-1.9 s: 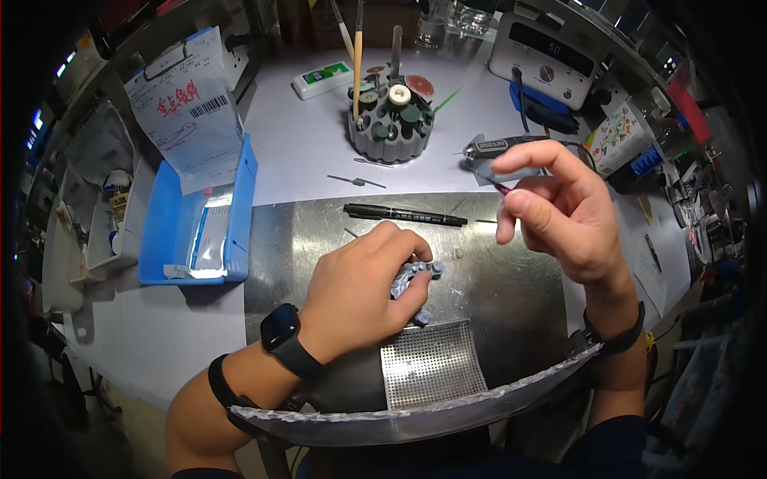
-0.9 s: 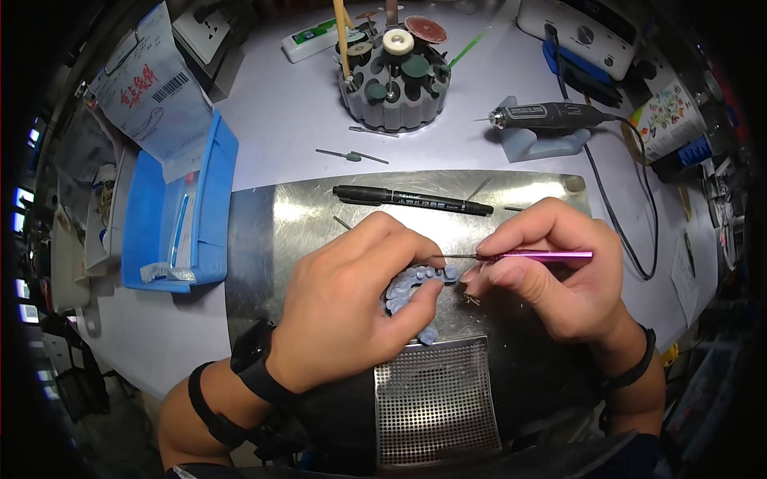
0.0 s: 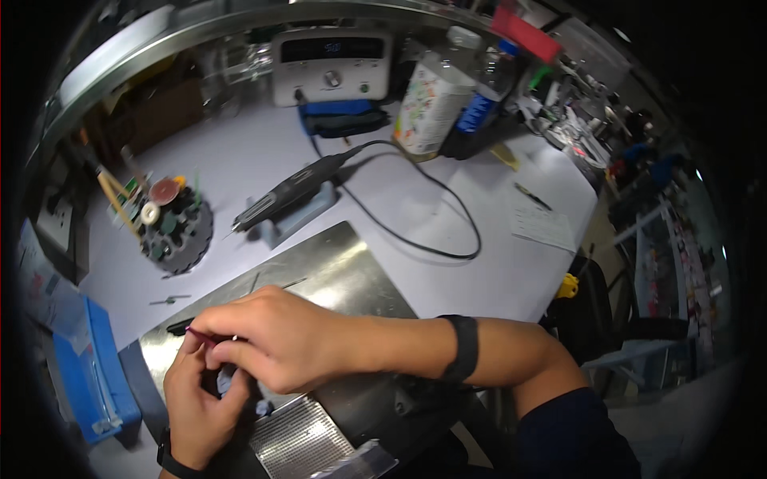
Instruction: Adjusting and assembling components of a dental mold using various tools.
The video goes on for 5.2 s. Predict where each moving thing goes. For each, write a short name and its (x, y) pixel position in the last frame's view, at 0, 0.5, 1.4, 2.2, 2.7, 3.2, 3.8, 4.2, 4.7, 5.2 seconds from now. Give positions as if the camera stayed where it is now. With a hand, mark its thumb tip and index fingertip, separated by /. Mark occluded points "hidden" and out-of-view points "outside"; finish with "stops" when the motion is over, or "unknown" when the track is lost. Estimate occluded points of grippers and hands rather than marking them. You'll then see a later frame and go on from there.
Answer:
purple-handled dental tool: (206, 338) (197, 343) (202, 341) (215, 341) (271, 262) (276, 252) stops
blue-gray dental arch model: (225, 381) (212, 378) (217, 380) (231, 379) (236, 374) (241, 375) (243, 372) (241, 372) (231, 380) (226, 378)
small gold-handled screwdriver: hidden hidden hidden hidden hidden hidden (218, 314) (231, 331) (221, 351) (214, 354)
left hand: (242, 373)/(228, 350) (226, 362)/(221, 347) (235, 372)/(228, 350) (251, 374)/(236, 348) (251, 369)/(241, 357) (254, 368)/(244, 359) (254, 368)/(241, 354) (257, 366)/(240, 347) (247, 372)/(236, 338) (232, 368)/(230, 335)
right hand: (219, 361)/(199, 337) (204, 369)/(200, 341) (202, 363)/(213, 336) (214, 363)/(232, 338) (268, 275)/(266, 257) (356, 131)/(359, 124) (222, 311)/(203, 291) (236, 344)/(220, 322) (239, 358)/(213, 348) (230, 361)/(213, 342)

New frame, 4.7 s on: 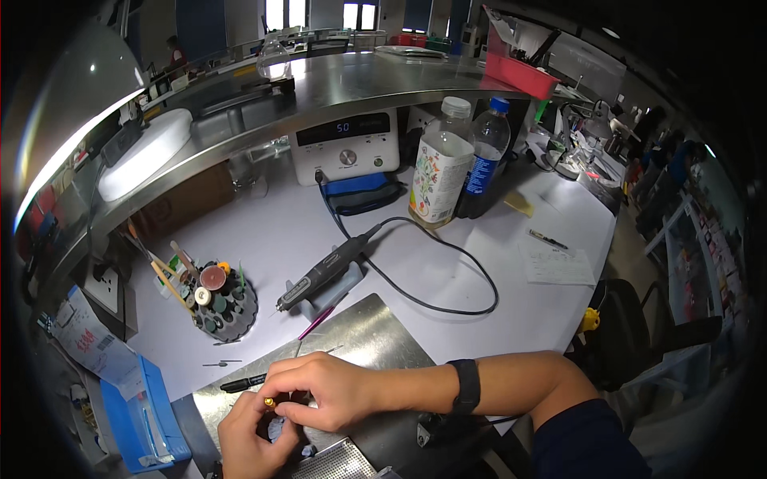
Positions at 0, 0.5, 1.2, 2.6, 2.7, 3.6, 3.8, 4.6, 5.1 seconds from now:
right hand: (285, 410)/(263, 402) (278, 412)/(263, 397) (267, 413)/(275, 397) (279, 406)/(267, 392) stops

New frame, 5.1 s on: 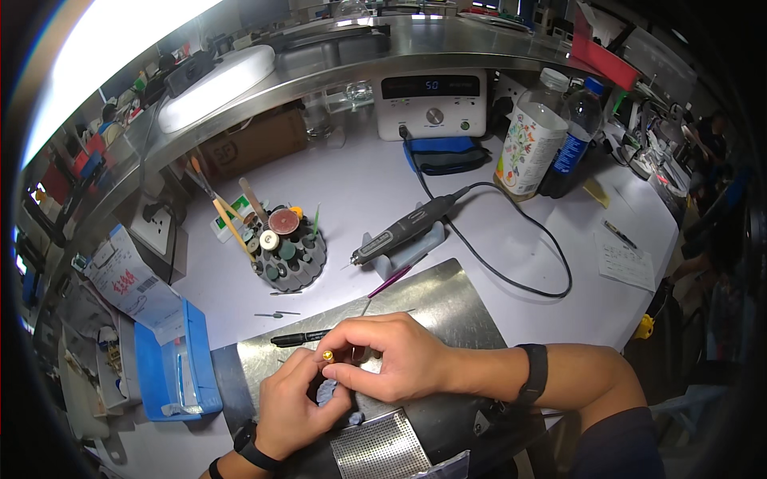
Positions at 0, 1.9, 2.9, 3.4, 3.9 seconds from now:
small gold-handled screwdriver: (328, 357) (327, 358) (326, 361) (345, 351) (344, 352)

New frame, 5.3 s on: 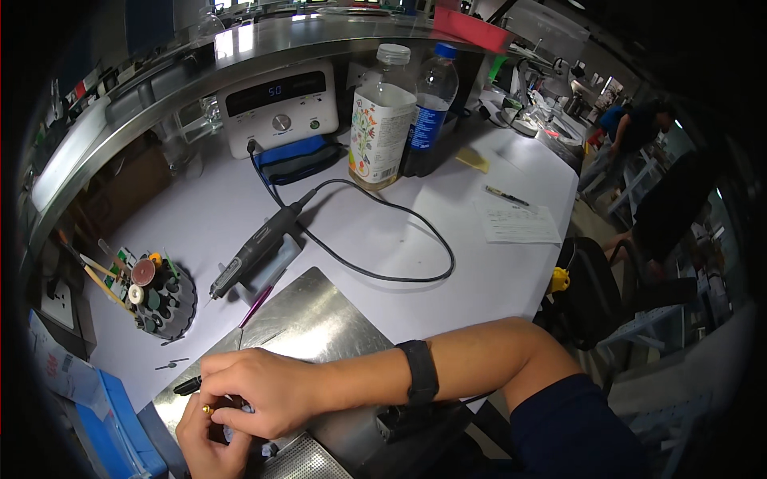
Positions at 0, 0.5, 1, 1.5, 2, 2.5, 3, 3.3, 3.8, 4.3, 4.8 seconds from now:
small gold-handled screwdriver: (209, 411) (211, 408) (224, 407) (234, 366) hidden hidden hidden (286, 360) stops
small ivory dental crown: hidden hidden hidden hidden (261, 383) (243, 412) (234, 403) (228, 400) (217, 395) stops
gray corded rotary handpiece: (256, 249) (256, 249) (256, 249) (256, 249) (256, 249) (256, 249) (256, 249) (256, 249) (224, 287) (196, 341) (217, 369)
left hand: (244, 426)/(228, 396) (242, 426)/(230, 398) (252, 423)/(235, 412) (256, 421)/(239, 406) (254, 422)/(237, 407) (264, 427)/(222, 378) (244, 416)/(219, 389) (224, 406)/(215, 394) (200, 399)/(188, 376) (106, 296)/(140, 306) (102, 320)/(153, 370)
right hand: (221, 426)/(216, 404) (225, 427)/(227, 407) (232, 419)/(229, 407) (223, 389)/(217, 377) (279, 378)/(273, 366) (260, 410)/(247, 402) (249, 407)/(243, 397) (250, 313)/(237, 300) (232, 306)/(226, 273) (233, 353)/(218, 323) (245, 376)/(224, 358)

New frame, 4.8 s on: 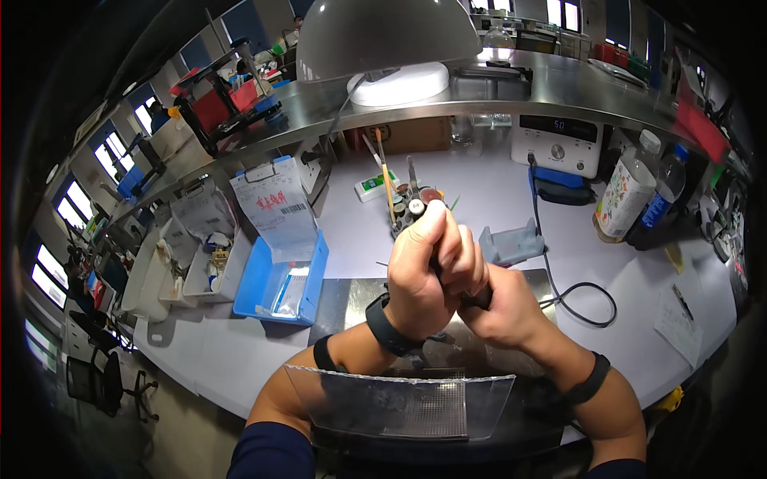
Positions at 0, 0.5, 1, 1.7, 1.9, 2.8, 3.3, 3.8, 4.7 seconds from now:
gray corded rotary handpiece: (465, 283) (465, 277) (486, 270) (483, 272) (484, 271) (462, 264) (451, 274) (448, 270) (430, 279)
small metal grinding bur: hidden hidden hidden hidden hidden (392, 238) (383, 247) (389, 245) (373, 251)
left hand: (426, 202)/(439, 252) (405, 256)/(410, 246) (396, 259)/(396, 254) (382, 221)/(380, 201) (383, 219)/(381, 203) (380, 233)/(384, 229) (366, 239)/(366, 231) (371, 240)/(369, 232) (412, 271)/(411, 257)
right hand: (465, 303)/(459, 284) (489, 291)/(488, 274) (504, 284)/(501, 270) (500, 285)/(497, 271) (502, 284)/(498, 271) (464, 284)/(471, 259) (455, 289)/(463, 262) (453, 287)/(462, 265) (439, 299)/(452, 274)

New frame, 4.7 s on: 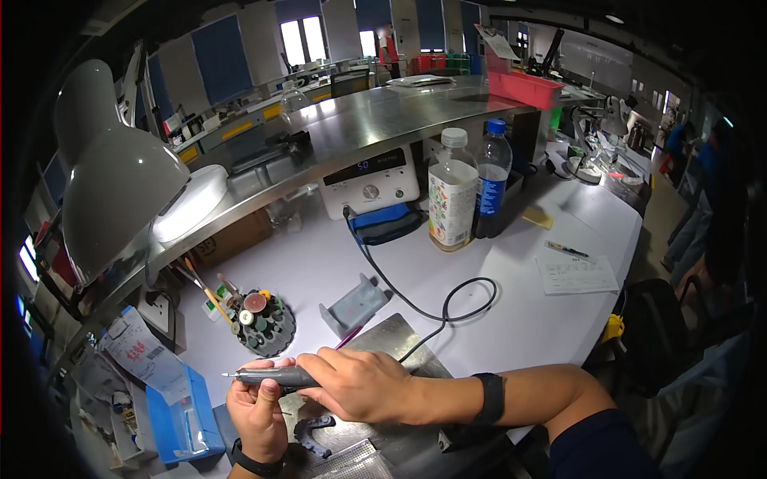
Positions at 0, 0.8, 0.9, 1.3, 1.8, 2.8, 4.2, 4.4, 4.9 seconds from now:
gray corded rotary handpiece: (292, 376) (351, 341) (364, 336) (372, 332) (374, 330) (372, 329) (371, 319) (371, 326) (362, 334)
small metal grinding bur: (228, 375) (269, 356) (286, 354) (304, 350) (305, 351) (306, 348) (309, 341) (311, 343) (296, 351)
left hand: (268, 379)/(266, 364) (274, 403)/(276, 395) (261, 448)/(267, 429) outside outside unknown
right hand: (308, 392)/(305, 365) (311, 349)/(299, 347) (326, 348)/(319, 345) (339, 343)/(337, 337) (339, 343)/(339, 336) (339, 339)/(339, 334) (340, 327)/(337, 320) (343, 330)/(339, 324) (330, 344)/(325, 335)

